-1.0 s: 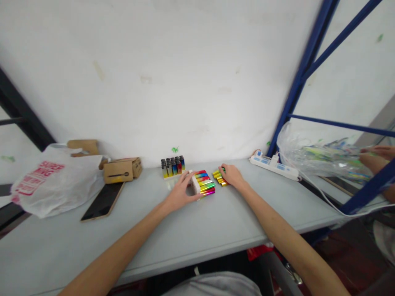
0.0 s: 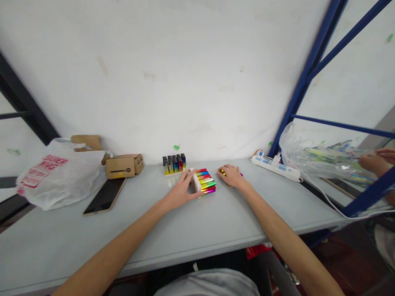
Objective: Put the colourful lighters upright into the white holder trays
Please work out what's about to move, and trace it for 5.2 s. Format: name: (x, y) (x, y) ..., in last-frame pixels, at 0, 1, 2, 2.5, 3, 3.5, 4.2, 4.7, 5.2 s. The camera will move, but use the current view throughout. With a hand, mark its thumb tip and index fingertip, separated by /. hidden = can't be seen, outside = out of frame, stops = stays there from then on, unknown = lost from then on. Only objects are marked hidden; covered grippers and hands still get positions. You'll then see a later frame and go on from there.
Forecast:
bunch of rainbow metallic lighters: (210, 180) (214, 180) (217, 180) (215, 181) (217, 180) (221, 180) stops
right hand: (218, 171)/(218, 170) (214, 174)/(208, 172) (203, 180)/(197, 174) (216, 177)/(209, 172) (218, 174)/(213, 168) (200, 183)/(194, 173) (207, 183)/(201, 180) (203, 182)/(198, 175) (211, 180)/(207, 177)

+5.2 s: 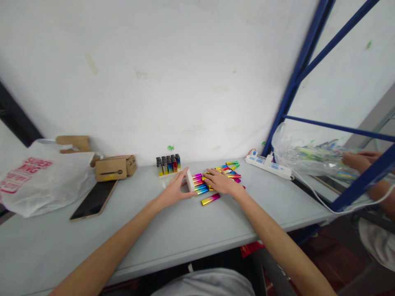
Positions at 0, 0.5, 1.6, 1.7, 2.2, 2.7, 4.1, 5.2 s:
bunch of rainbow metallic lighters: (215, 182) (220, 180) (220, 182) (220, 182) (220, 182) (221, 182) (223, 184) (223, 184)
right hand: (205, 180)/(202, 177) (193, 187)/(188, 183) (199, 185)/(198, 186) (198, 185)/(197, 185) (200, 191)/(196, 185) (202, 188)/(200, 184) (226, 163)/(226, 163) (231, 168)/(234, 170)

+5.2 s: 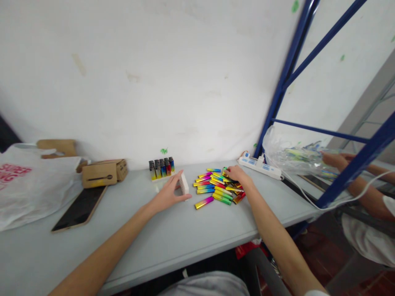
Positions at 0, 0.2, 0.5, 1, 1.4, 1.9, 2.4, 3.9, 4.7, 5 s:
white holder tray: (184, 185) (184, 184) (184, 185) (183, 184) (181, 184) (182, 184) (182, 184) (195, 166) stops
bunch of rainbow metallic lighters: (218, 187) (218, 187) (217, 187) (217, 187) (217, 187) (219, 186) (221, 188) (227, 187) stops
left hand: (190, 195)/(183, 170) (190, 195)/(183, 170) (190, 195)/(184, 170) (190, 194)/(185, 174) (186, 192)/(179, 185) (177, 195)/(180, 183) (177, 190)/(179, 184) (188, 169)/(191, 168) (178, 164)/(176, 159) (168, 166)/(163, 161)
right hand: (225, 170)/(228, 172) (222, 168)/(225, 171) (222, 168)/(224, 166) (216, 171)/(215, 167) (208, 173)/(206, 166) (204, 175)/(205, 178) (204, 179)/(203, 172) (203, 183)/(200, 177) stops

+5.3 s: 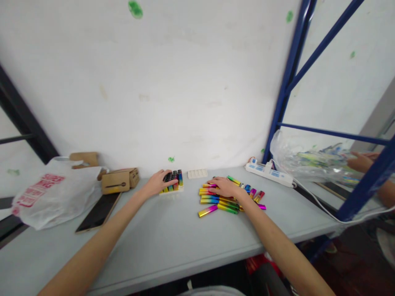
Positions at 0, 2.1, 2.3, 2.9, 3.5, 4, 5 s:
white holder tray: (172, 191) (180, 199) (184, 196) (186, 191) stops
bunch of rainbow metallic lighters: (172, 181) (181, 187) (186, 185) (194, 187) (190, 189) (193, 189) (194, 190)
right hand: (209, 190)/(207, 185) (172, 178)/(178, 175) (177, 175)/(181, 168) (193, 174)/(194, 174) (188, 179)/(193, 175) (192, 179)/(196, 177) (216, 177)/(218, 179)

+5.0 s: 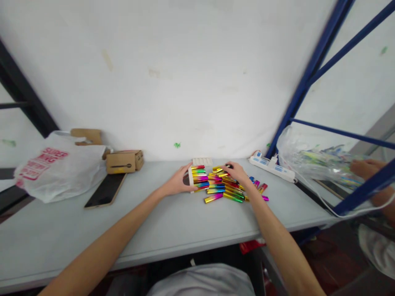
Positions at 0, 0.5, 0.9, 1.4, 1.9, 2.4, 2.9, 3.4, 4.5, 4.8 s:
right hand: (221, 167)/(222, 169) (224, 173)/(229, 174) (216, 164)/(216, 165) (195, 174)/(190, 172) (207, 171)/(202, 169) (208, 170)/(204, 168) (193, 176)/(189, 171) (205, 177)/(200, 173) (194, 183)/(190, 181) (198, 181)/(193, 178)

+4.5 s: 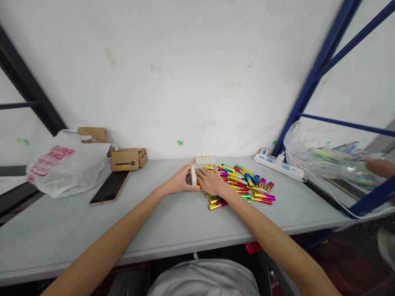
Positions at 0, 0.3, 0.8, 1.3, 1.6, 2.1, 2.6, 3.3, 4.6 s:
white holder tray: (193, 176) (194, 176) (191, 175) (193, 176) (188, 174) (169, 164) (169, 165) hidden (175, 159)
left hand: (199, 190)/(196, 159) (199, 190)/(196, 159) (196, 189)/(195, 159) (197, 189)/(195, 159) (193, 188)/(191, 160) (175, 169)/(165, 154) (171, 170)/(161, 164) unknown
right hand: (198, 181)/(194, 179) (201, 179)/(197, 176) (205, 178)/(200, 174) (194, 184)/(192, 182) (196, 183)/(194, 179) stops

